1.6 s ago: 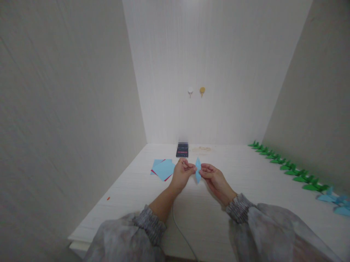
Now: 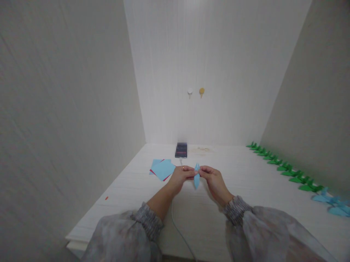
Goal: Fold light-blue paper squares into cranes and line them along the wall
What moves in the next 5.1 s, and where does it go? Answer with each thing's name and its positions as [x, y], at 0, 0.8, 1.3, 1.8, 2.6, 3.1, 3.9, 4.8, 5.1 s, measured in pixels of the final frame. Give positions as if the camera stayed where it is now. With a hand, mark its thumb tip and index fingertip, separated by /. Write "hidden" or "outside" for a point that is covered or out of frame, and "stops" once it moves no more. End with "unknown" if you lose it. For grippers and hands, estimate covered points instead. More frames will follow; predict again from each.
left hand: [197, 172]/[196, 172] [198, 169]/[196, 170] [198, 172]/[194, 165] [200, 177]/[192, 169] [200, 182]/[190, 172] [194, 169]/[187, 166] [191, 171]/[187, 169] [196, 176]/[194, 172] [195, 172]/[193, 172]
right hand: [199, 171]/[198, 171] [198, 171]/[197, 172] [199, 169]/[198, 170] [199, 170]/[198, 172] [207, 163]/[203, 165] [194, 174]/[194, 175] [195, 180]/[191, 175] [198, 172]/[197, 173] [198, 172]/[197, 172]

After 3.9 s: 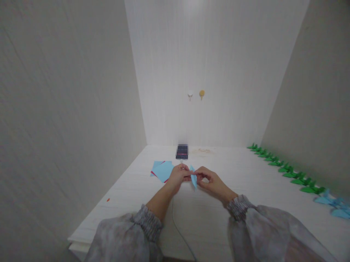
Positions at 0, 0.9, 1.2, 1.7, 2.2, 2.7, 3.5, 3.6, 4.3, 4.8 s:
left hand: [193, 172]/[189, 170] [198, 176]/[196, 173] [197, 172]/[195, 173] [198, 174]/[196, 175] [199, 176]/[197, 173] [199, 176]/[197, 172] [197, 172]/[196, 173] [197, 173]/[195, 173] [198, 171]/[193, 168] [196, 169]/[196, 171]
right hand: [197, 181]/[193, 175] [200, 173]/[199, 174] [201, 172]/[199, 173] [199, 174]/[200, 178] [200, 173]/[201, 175] [201, 174]/[201, 175] [199, 172]/[199, 177] [198, 172]/[199, 176] [198, 174]/[201, 177] [196, 175]/[198, 176]

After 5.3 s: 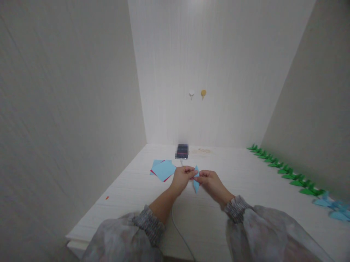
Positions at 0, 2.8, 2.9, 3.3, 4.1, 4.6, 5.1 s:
light-blue folded paper crane: [196, 179] [197, 184] [196, 181] [196, 171] [193, 171] [194, 175] [196, 171]
left hand: [198, 172]/[197, 173] [198, 169]/[193, 177] [196, 167]/[192, 174] [192, 162]/[192, 169] [191, 165]/[192, 167] [194, 171]/[192, 167] [196, 176]/[195, 172]

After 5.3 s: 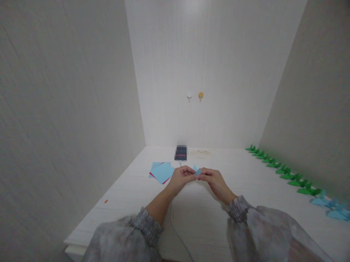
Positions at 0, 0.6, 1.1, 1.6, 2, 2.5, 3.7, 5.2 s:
left hand: [198, 177]/[196, 174] [197, 173]/[194, 173] [197, 172]/[192, 169] [199, 172]/[193, 165] [198, 169]/[193, 170] [196, 168]/[194, 172] [200, 175]/[200, 172] [198, 173]/[196, 171]
right hand: [199, 176]/[199, 177] [200, 172]/[199, 174] [199, 172]/[200, 174] [199, 171]/[199, 170] [197, 172]/[196, 173] [196, 172]/[195, 174] [200, 174]/[203, 173] [200, 173]/[200, 172]

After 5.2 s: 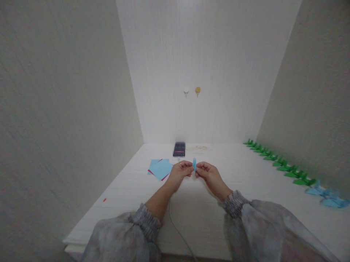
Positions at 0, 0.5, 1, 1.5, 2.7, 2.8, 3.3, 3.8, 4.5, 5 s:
light-blue folded paper crane: [195, 167] [195, 165] [194, 165] [195, 165] [192, 166] [191, 167] [194, 172] stops
left hand: [194, 168]/[193, 166] [195, 167]/[193, 165] [194, 166]/[192, 165] [193, 167]/[193, 166] [194, 167]/[192, 166] [194, 167]/[192, 167] [196, 173]/[196, 173] [196, 173]/[193, 174] stops

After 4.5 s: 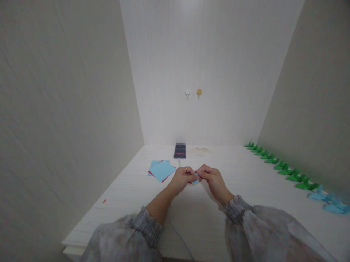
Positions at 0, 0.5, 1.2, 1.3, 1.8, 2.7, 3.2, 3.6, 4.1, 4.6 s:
light-blue folded paper crane: [196, 178] [196, 175] [196, 173] [192, 171] [195, 167] [194, 168] [194, 168] [195, 170] stops
left hand: [200, 177]/[195, 178] [198, 177]/[195, 178] [198, 176]/[196, 177] [195, 171]/[193, 173] [196, 173]/[191, 165] [194, 174]/[192, 166] [192, 172]/[192, 169] [192, 173]/[192, 171] [195, 174]/[189, 168] [195, 173]/[187, 167]
right hand: [198, 171]/[198, 176] [201, 166]/[199, 172] [205, 163]/[201, 169] [198, 169]/[197, 172] [198, 171]/[200, 165] [197, 171]/[197, 168] [197, 172]/[195, 171] [199, 173]/[196, 172] [197, 173]/[198, 167] [196, 172]/[196, 174]

